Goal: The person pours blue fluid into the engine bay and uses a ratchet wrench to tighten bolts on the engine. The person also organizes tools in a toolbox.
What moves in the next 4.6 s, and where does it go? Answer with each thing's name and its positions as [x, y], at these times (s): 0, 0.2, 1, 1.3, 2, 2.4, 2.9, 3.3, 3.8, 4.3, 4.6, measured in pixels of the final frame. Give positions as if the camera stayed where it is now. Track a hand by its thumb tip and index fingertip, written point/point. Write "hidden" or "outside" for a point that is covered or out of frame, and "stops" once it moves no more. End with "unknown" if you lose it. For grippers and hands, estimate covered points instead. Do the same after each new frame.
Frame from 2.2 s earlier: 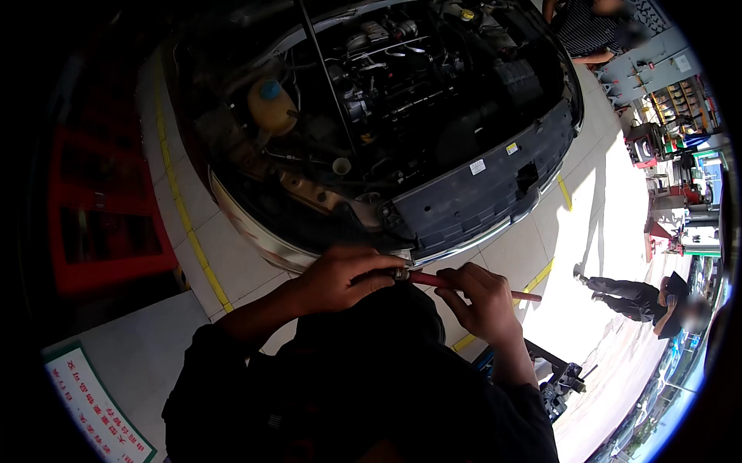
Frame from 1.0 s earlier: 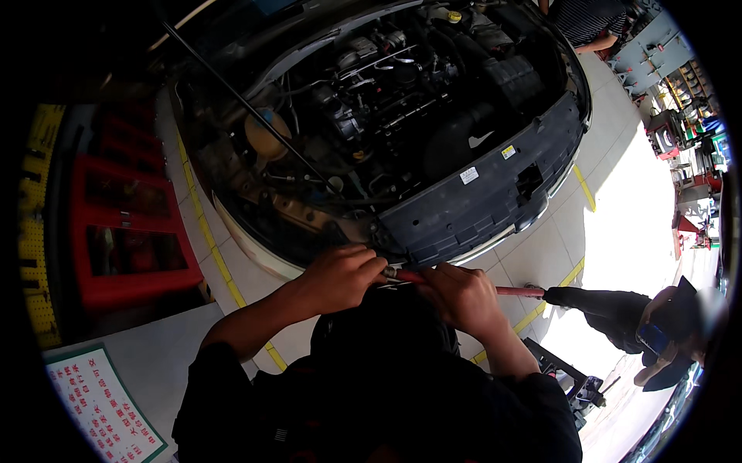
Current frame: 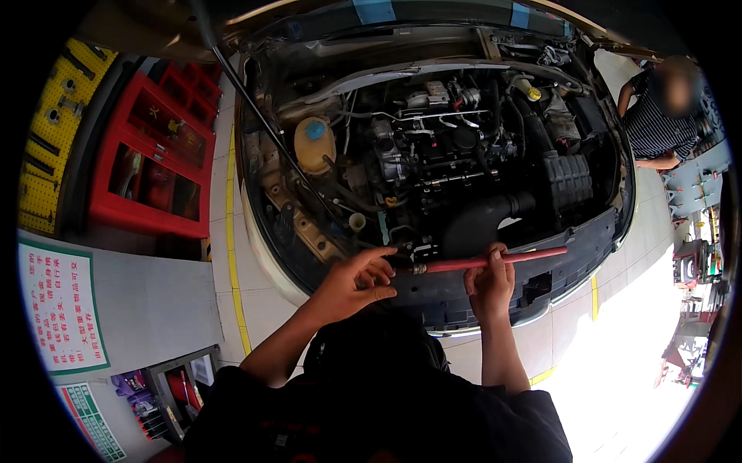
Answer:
red rubber hose tool: [492, 260] [507, 209] [428, 97] [442, 102] [429, 112] [432, 112] [426, 108] [424, 116] [427, 112] [438, 110] [418, 119]
left hand: [387, 284]/[390, 261] [300, 242]/[294, 229] [265, 209]/[244, 208] stops
right hand: [497, 250]/[486, 250] [512, 200]/[500, 202] [416, 108]/[424, 107] [428, 117]/[433, 119] [417, 125]/[424, 124] [420, 124]/[431, 124] [418, 107]/[420, 106] [424, 110]/[428, 109] [425, 108]/[422, 108] [420, 108]/[429, 105] [416, 109]/[418, 103]

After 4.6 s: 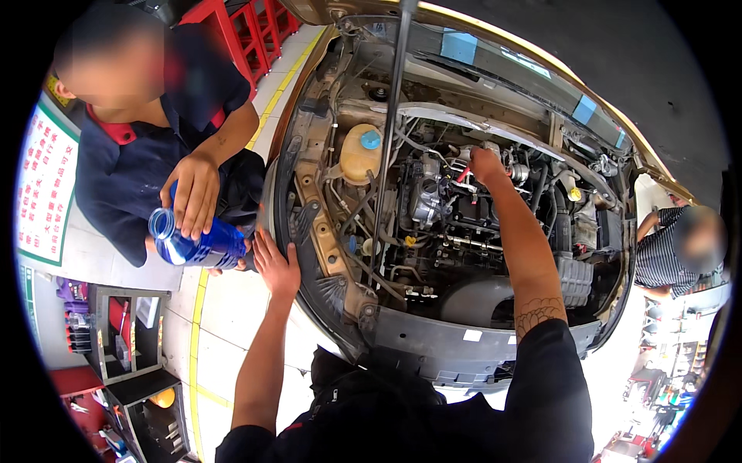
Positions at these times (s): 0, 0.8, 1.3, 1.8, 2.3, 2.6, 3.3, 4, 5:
left hand: [288, 246]/[261, 231] [289, 267]/[259, 266] [289, 268]/[258, 268] [293, 268]/[265, 270] [294, 265]/[269, 268] [295, 264]/[270, 268] [292, 267]/[267, 270] [280, 268]/[255, 269] [281, 270]/[257, 271]

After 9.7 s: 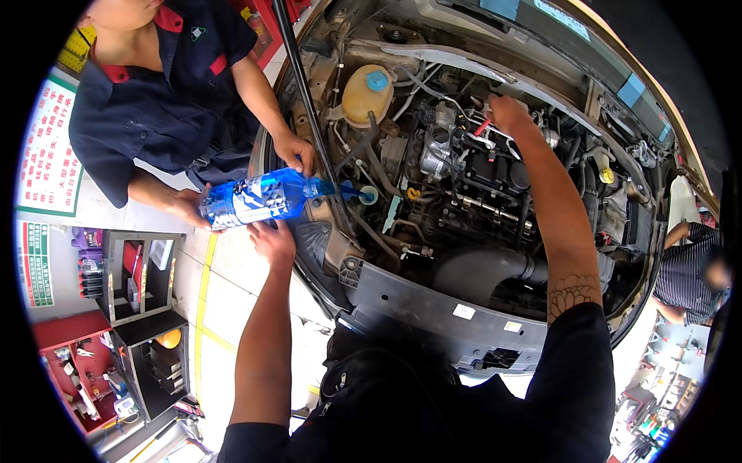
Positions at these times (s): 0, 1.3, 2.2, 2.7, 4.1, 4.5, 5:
red rubber hose tool: [485, 125] [478, 127] [496, 119] stops
right hand: [486, 112]/[494, 111] [475, 110]/[483, 103] [498, 108]/[510, 106] [497, 98]/[504, 97] stops

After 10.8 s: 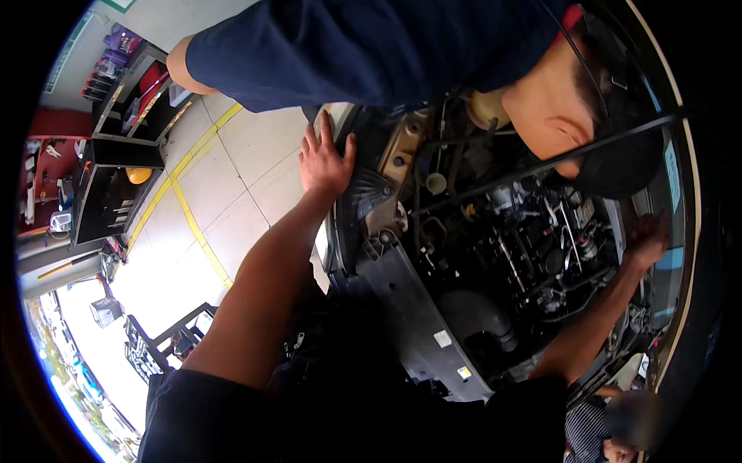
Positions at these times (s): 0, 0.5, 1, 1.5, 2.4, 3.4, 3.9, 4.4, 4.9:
red rubber hose tool: hidden [533, 414] [277, 349] [203, 372] [191, 414] [169, 434] stops
ratchet torque wrench with blue handle: hidden hidden hidden [168, 397] [168, 397] [170, 391] [169, 394] [172, 408] [181, 411]
long chrome socket extension bar: hidden hidden hidden [160, 382] [160, 382] [160, 382] [160, 355] [136, 374] [155, 394]
left hand: [352, 136]/[321, 111] [367, 124]/[337, 102] [294, 314]/[307, 298] [229, 368]/[233, 369] [198, 402]/[199, 403] [175, 386]/[171, 384] [158, 349]/[155, 352] [136, 376]/[140, 373] [156, 394]/[156, 388]
right hand: [652, 207]/[640, 224] [575, 457]/[552, 452] [299, 338]/[304, 337] [212, 338]/[215, 326] [278, 337]/[286, 331] [187, 385]/[195, 384] [189, 390]/[198, 393] [181, 407]/[186, 405] [188, 422]/[194, 424]

